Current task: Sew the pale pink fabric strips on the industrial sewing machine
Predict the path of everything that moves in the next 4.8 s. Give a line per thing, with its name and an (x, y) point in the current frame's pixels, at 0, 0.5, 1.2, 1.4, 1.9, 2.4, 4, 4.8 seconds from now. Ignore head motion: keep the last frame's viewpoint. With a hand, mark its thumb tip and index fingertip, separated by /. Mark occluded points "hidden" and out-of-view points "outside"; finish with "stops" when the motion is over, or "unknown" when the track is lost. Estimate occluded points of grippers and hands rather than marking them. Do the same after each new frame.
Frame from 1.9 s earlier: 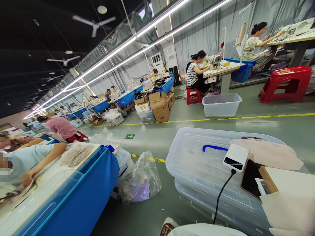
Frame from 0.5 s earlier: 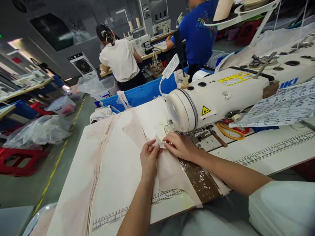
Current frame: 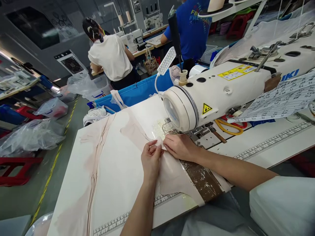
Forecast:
pale pink fabric piece: (166, 163) (166, 162) (165, 157) (168, 158) (167, 154) (167, 156) (149, 132) (146, 133)
left hand: (162, 144)/(156, 142) (158, 144)/(146, 138) (159, 147)/(154, 145) (163, 148)/(158, 144) (163, 150)/(160, 146) (161, 147)/(161, 149) unknown
right hand: (165, 144)/(168, 148) (163, 151)/(165, 154) (180, 183)/(181, 191) (176, 189)/(178, 196) (201, 173)/(200, 178) outside (179, 147)/(176, 151) (177, 143)/(173, 141)

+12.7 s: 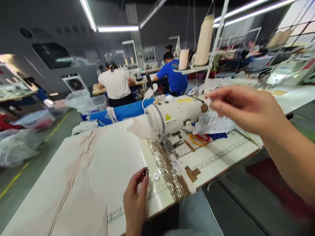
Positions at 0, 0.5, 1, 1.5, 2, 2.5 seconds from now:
metal bobbin case: (146, 172) (151, 180) (149, 173) (160, 180) (166, 184) (154, 183)
left hand: (147, 177)/(144, 171) (149, 180)/(149, 177) (150, 174)/(149, 170) (154, 177)/(164, 178) (167, 184)/(166, 181) (156, 185)/(154, 182)
right hand: (209, 103)/(206, 99) (155, 183)/(150, 177) (161, 175)/(160, 180) (160, 170)/(162, 178) (169, 164)/(170, 169) (173, 175)/(174, 184)

